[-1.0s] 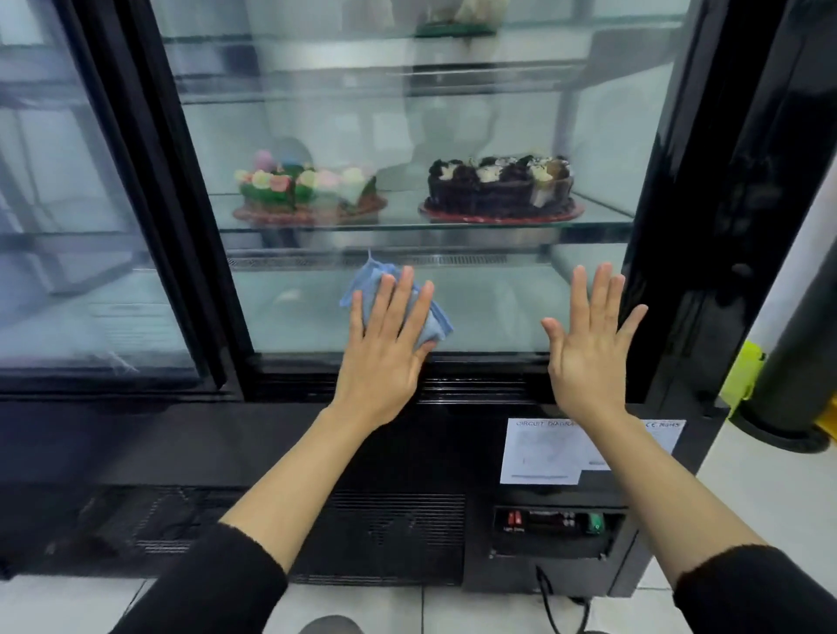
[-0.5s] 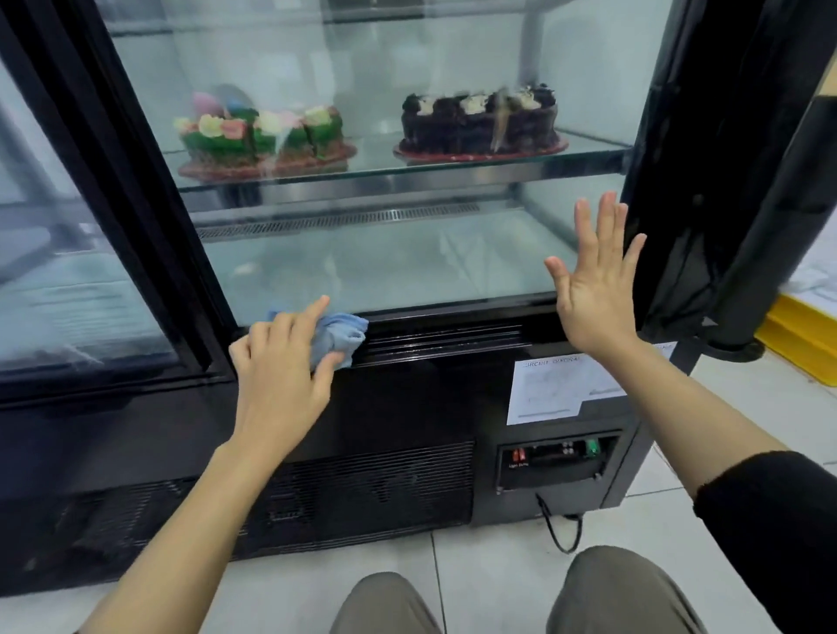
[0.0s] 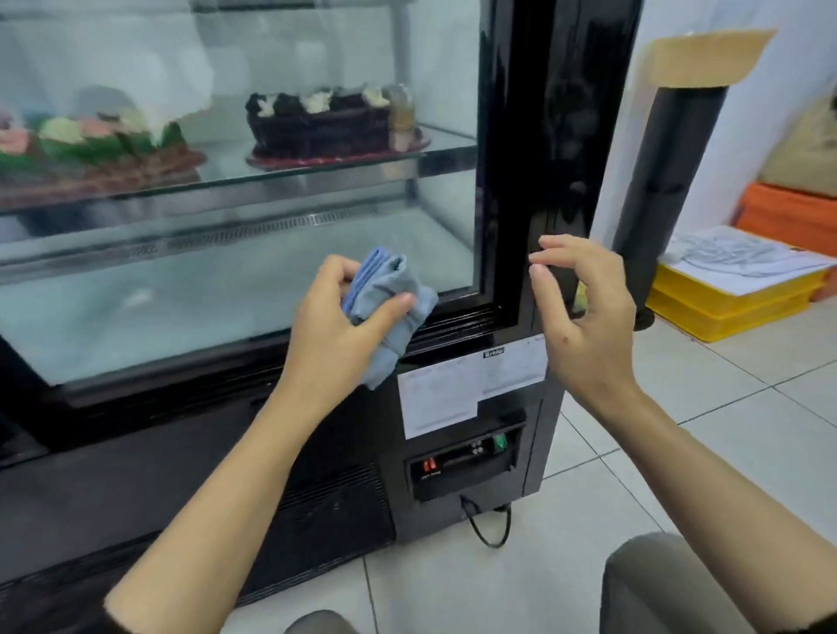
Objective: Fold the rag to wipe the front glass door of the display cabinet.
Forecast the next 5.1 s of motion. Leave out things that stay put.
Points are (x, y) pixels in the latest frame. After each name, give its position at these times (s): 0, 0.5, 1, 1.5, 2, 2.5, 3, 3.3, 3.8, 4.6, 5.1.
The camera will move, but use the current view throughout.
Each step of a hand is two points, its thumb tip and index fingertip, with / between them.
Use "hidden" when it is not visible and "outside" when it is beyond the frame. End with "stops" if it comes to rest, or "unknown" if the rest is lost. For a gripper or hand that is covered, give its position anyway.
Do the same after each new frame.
light blue rag: (388, 311) (581, 100) (599, 79) (589, 88) outside outside outside outside outside outside outside
left hand: (411, 296)/(380, 289) (584, 65)/(571, 47) (594, 47)/(587, 30) (583, 56)/(588, 39) outside outside outside outside outside outside outside
right hand: (542, 266)/(535, 257) (622, 82)/(633, 35) (616, 43)/outside (611, 45)/outside outside outside outside outside outside outside outside

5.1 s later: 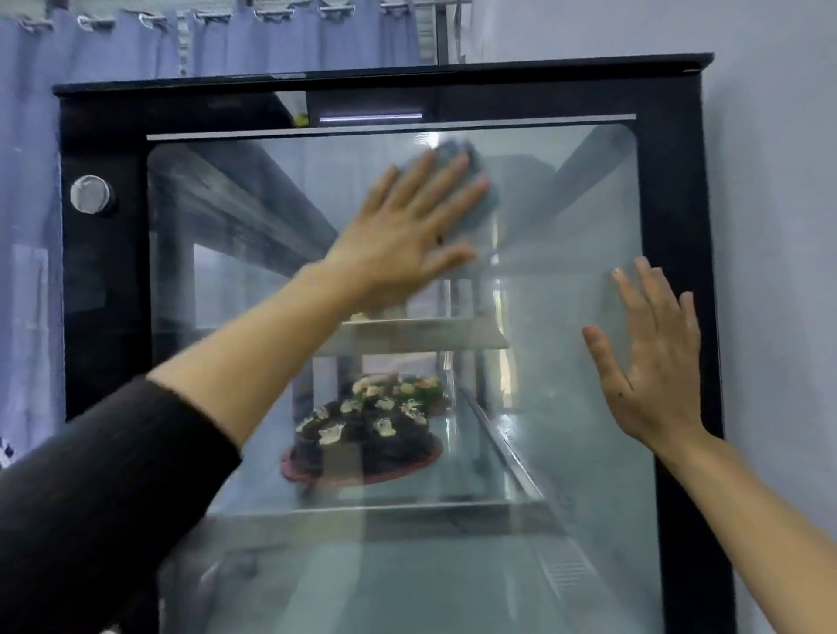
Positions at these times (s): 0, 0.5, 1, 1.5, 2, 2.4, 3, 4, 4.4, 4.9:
light blue rag: (451, 186) (566, 291) (540, 518) (415, 538) (298, 495) (212, 415) (348, 447) outside outside (697, 538)
left hand: (473, 241)/(479, 168) (567, 330)/(604, 282) (509, 547)/(575, 529) (412, 582)/(459, 550) (309, 538)/(312, 481) (237, 451)/(229, 394) (364, 471)/(376, 425) outside outside (714, 513)/(688, 498)
right hand: (594, 324)/(622, 269) (640, 345)/(642, 291) (641, 396)/(635, 348) (532, 461)/(550, 401) (530, 466)/(552, 404) (529, 631)/(537, 544) outside/(619, 555) outside/(692, 598) outside (702, 467)/(696, 452)

